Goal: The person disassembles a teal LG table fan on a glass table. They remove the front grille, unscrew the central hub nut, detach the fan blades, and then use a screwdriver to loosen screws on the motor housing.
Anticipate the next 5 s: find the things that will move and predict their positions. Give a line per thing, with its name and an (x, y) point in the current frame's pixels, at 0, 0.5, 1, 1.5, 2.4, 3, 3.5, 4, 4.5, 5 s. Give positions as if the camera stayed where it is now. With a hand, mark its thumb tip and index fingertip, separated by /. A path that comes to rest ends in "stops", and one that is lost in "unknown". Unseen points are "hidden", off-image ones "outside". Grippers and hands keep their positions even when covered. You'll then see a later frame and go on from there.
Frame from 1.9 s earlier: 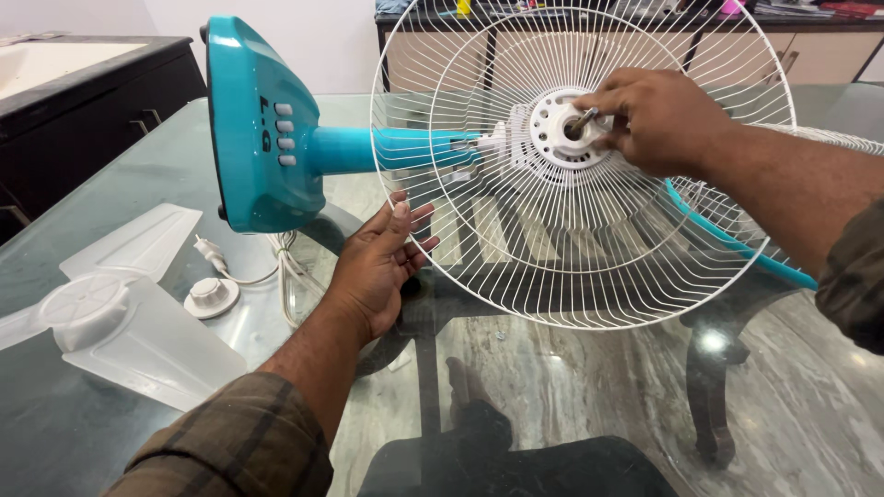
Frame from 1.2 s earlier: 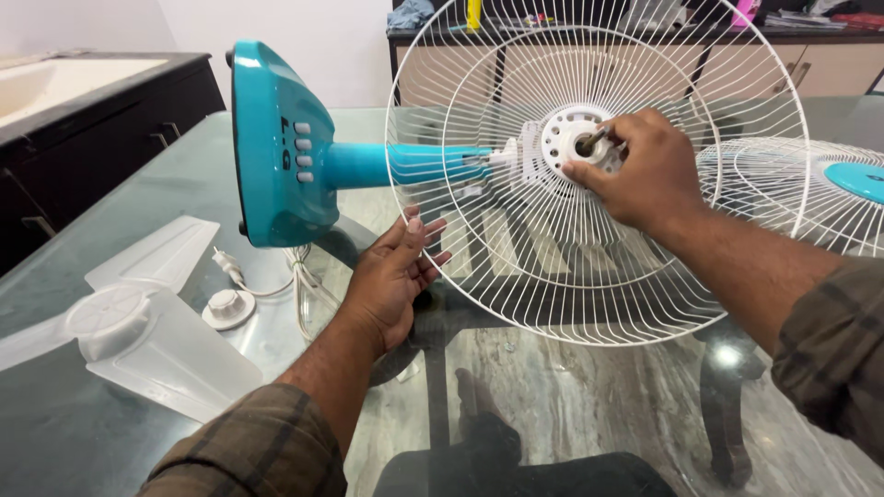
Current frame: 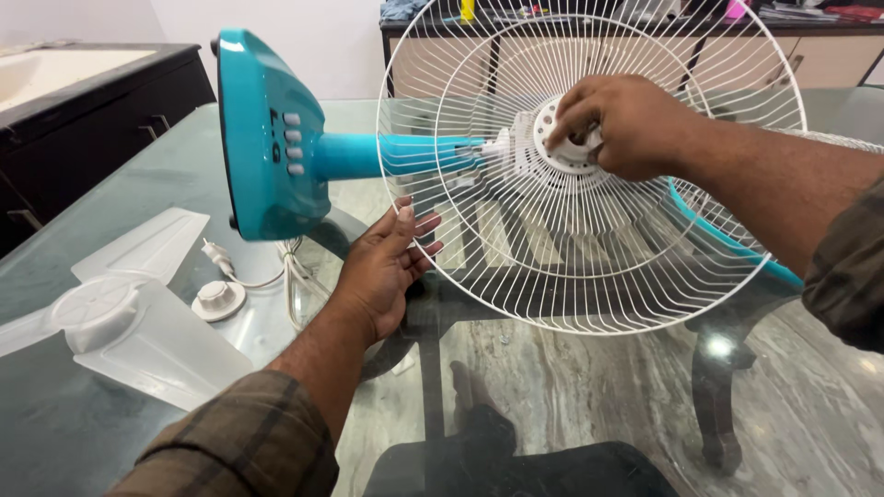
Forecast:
white wire fan grille: (580, 135) (583, 140) (579, 140) (579, 155) (581, 166) (591, 178) stops
white plastic ring nut: (584, 139) (581, 144) (586, 137) (592, 156) (592, 166) (607, 181) (748, 128) (812, 193) (790, 196) (788, 200)
left hand: (407, 209)/(414, 199) (416, 214)/(420, 204) (415, 217)/(425, 196) (407, 213)/(419, 192) (402, 225)/(416, 205) (400, 220)/(418, 210) (401, 227)/(422, 212) (401, 223)/(423, 213) (400, 205)/(412, 216) (316, 183)/(209, 125)
right hand: (592, 160)/(560, 146) (578, 164)/(563, 152) (563, 171)/(593, 123) (589, 192)/(582, 141) (579, 198)/(578, 159) (577, 190)/(591, 180) (756, 85)/(769, 91) (805, 135)/(807, 177) (787, 195)/(787, 170) (783, 196)/(766, 169)

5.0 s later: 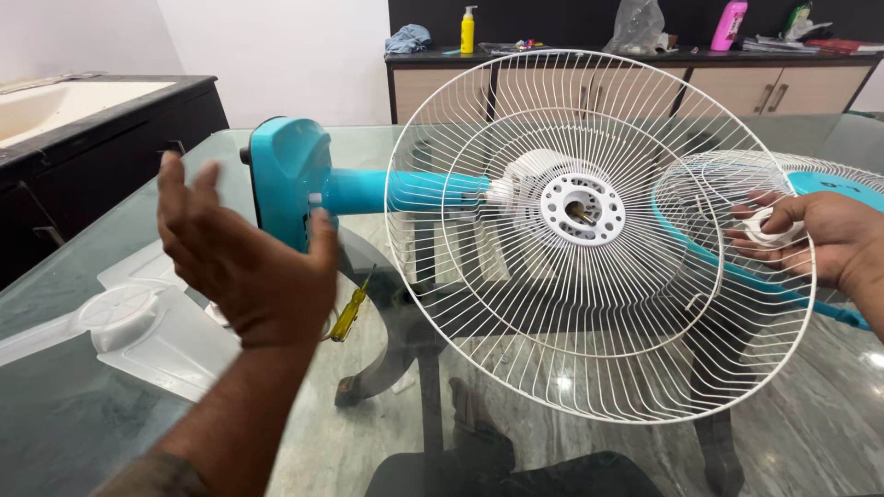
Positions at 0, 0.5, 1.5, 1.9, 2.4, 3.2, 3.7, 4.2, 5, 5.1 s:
white wire fan grille: (583, 211) (571, 221) (572, 191) (573, 169) (505, 111) (152, 118) (186, 163) (220, 138) (254, 206) (255, 205)
white plastic ring nut: (772, 228) (765, 217) (758, 239) (748, 231) (698, 186) (624, 273) (622, 283) stops
teal fan body with white motor: (398, 191) (411, 188) (434, 172) (443, 190) stops
left hand: (322, 218)/(225, 168) (339, 197)/(280, 173) (351, 175)/(333, 192) (405, 179)/(412, 194) (330, 161)/(348, 151) (135, 153)/(121, 181) (190, 182)/(141, 209) (271, 199)/(223, 214) (257, 220)/(265, 243) (246, 221)/(265, 253)
right hand: (767, 224)/(750, 198) (767, 218)/(735, 181) (762, 231)/(738, 203) (759, 221)/(729, 194) (744, 125)/(673, 164) (613, 244)/(605, 259) (610, 255)/(602, 272) (608, 255)/(602, 271) (620, 266)/(605, 270) (614, 274)/(595, 277)

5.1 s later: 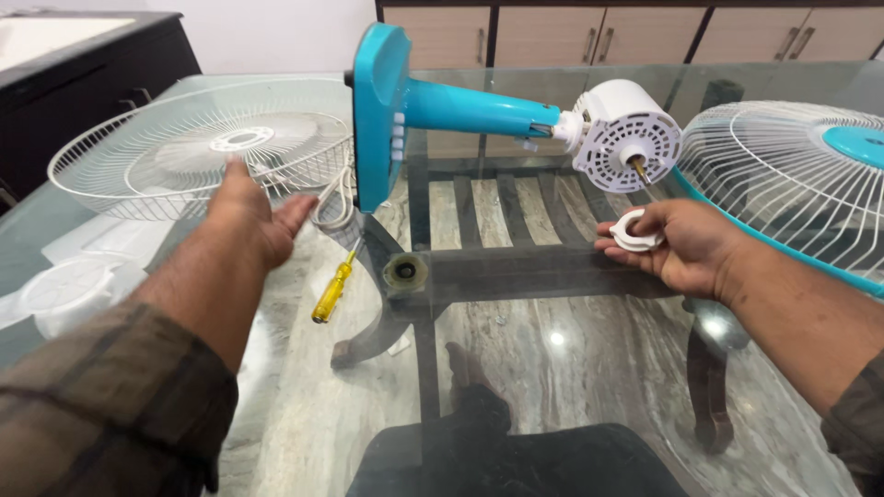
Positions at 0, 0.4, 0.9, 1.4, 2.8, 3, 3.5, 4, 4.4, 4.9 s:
white plastic ring nut: (637, 231) (545, 221) (453, 233) (246, 145) (245, 190) stops
teal fan body with white motor: (472, 110) (472, 110) (472, 110) (472, 110) (512, 106) (518, 102) (512, 107) (512, 102) (513, 103) (521, 99)
yellow screwdriver: (334, 287) (334, 287) (334, 287) (334, 287) (334, 287) (334, 287) (334, 321) (529, 231) (719, 142) (702, 151)
left hand: (229, 162)/(255, 199) (373, 192)/(382, 207) (443, 223)/(444, 221) (245, 145)/(235, 153) (434, 185)/(359, 92) (419, 179)/(369, 97) (371, 262)/(350, 260) (498, 196)/(490, 202) (434, 164)/(367, 112) (439, 157)/(382, 102)
right hand: (631, 221)/(610, 225) (546, 210)/(534, 207) (455, 218)/(444, 218) (538, 230)/(534, 229) (671, 183)/(669, 197) (672, 181)/(665, 197) (674, 173)/(678, 190) (533, 233)/(526, 241) (657, 167)/(690, 181) (653, 179)/(657, 182)

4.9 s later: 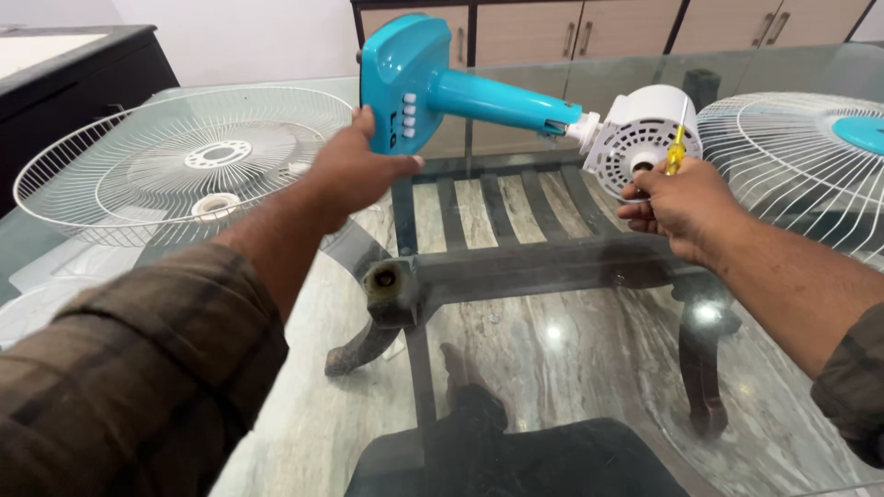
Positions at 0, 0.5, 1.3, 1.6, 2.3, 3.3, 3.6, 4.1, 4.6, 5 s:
teal fan body with white motor: (497, 104) (494, 106) (503, 110) (500, 106) (494, 107) (504, 111) (506, 112) (507, 103) (518, 101) (496, 97)
yellow screwdriver: (677, 149) (763, 169) (708, 177) (731, 175) (737, 172) (729, 125) (732, 121) (740, 131) (725, 137) (691, 122)
left hand: (418, 166)/(358, 113) (352, 208)/(312, 176) (361, 217)/(307, 178) (360, 216)/(315, 181) (355, 211)/(343, 206) (362, 210)/(349, 204) (360, 207)/(349, 201) (348, 210)/(338, 207) (356, 214)/(346, 212) (381, 227)/(373, 227)
right hand: (634, 177)/(637, 180) (694, 191)/(741, 193) (657, 182)/(642, 188) (673, 189)/(669, 195) (675, 193)/(706, 190) (673, 195)/(713, 126) (677, 187)/(714, 129) (664, 190)/(732, 138) (632, 190)/(718, 152) (614, 183)/(682, 139)

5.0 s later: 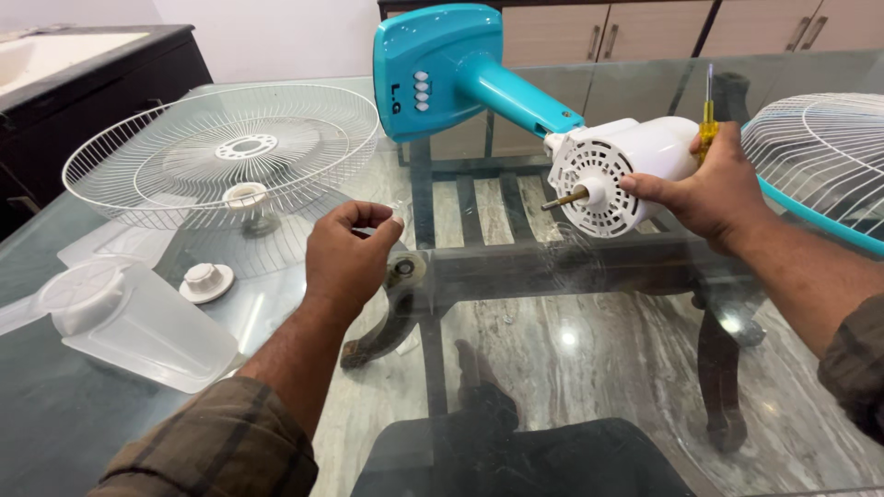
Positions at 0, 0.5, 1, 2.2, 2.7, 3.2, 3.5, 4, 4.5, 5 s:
yellow screwdriver: (709, 127) (719, 129) (751, 132) (514, 231) (562, 212) (568, 209) (568, 203) (590, 218) (541, 205) (517, 193)
left hand: (398, 222)/(390, 221) (366, 222)/(332, 203) (371, 222)/(348, 209) (509, 249)/(503, 232) (545, 227)/(539, 226) (545, 225)/(545, 223) (540, 220)/(541, 224) (567, 244)/(550, 243) (538, 234)/(540, 239) (535, 222)/(531, 238)
right hand: (629, 186)/(700, 144) (641, 183)/(709, 142) (684, 184)/(732, 140) (687, 155)/(698, 182) (712, 153)/(721, 158) (720, 159)/(728, 183) (703, 180)/(687, 217) (585, 217)/(574, 247) (610, 212)/(643, 201) (630, 233)/(625, 198)

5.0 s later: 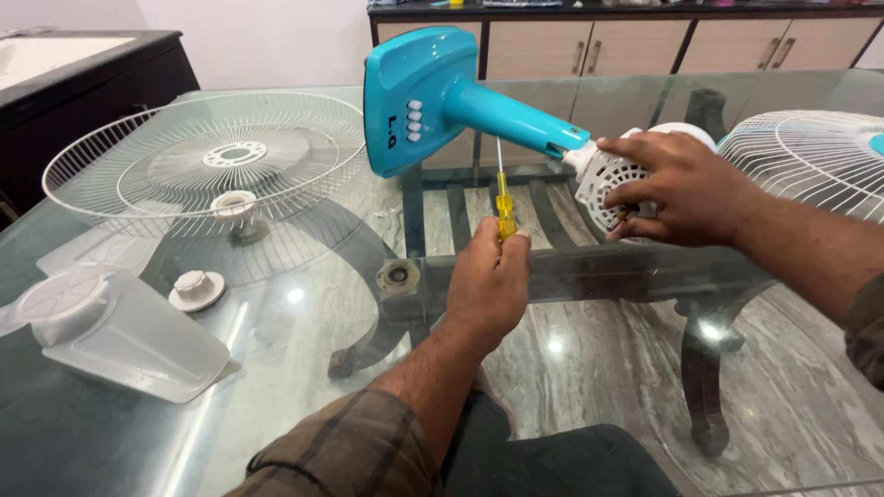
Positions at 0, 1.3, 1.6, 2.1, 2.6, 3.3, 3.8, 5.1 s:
teal fan body with white motor: (512, 120) (541, 106) (548, 107) (550, 106) (534, 108) (490, 140) (496, 145) (569, 139)
yellow screwdriver: (504, 203) (506, 210) (507, 211) (503, 209) (483, 186) (545, 241) (609, 242) (593, 263)
left hand: (522, 232)/(518, 248) (524, 233)/(521, 248) (524, 234)/(520, 247) (522, 232)/(521, 246) (499, 206)/(514, 233) (557, 253)/(542, 284) (417, 231)/(415, 260) (519, 192)/(409, 160)
right hand: (615, 242)/(610, 207) (591, 215)/(596, 192) (598, 218)/(637, 140) (684, 174)/(742, 151) (630, 200)/(687, 200) (554, 183)/(555, 231) (586, 179)/(572, 199) (554, 218)/(546, 237)

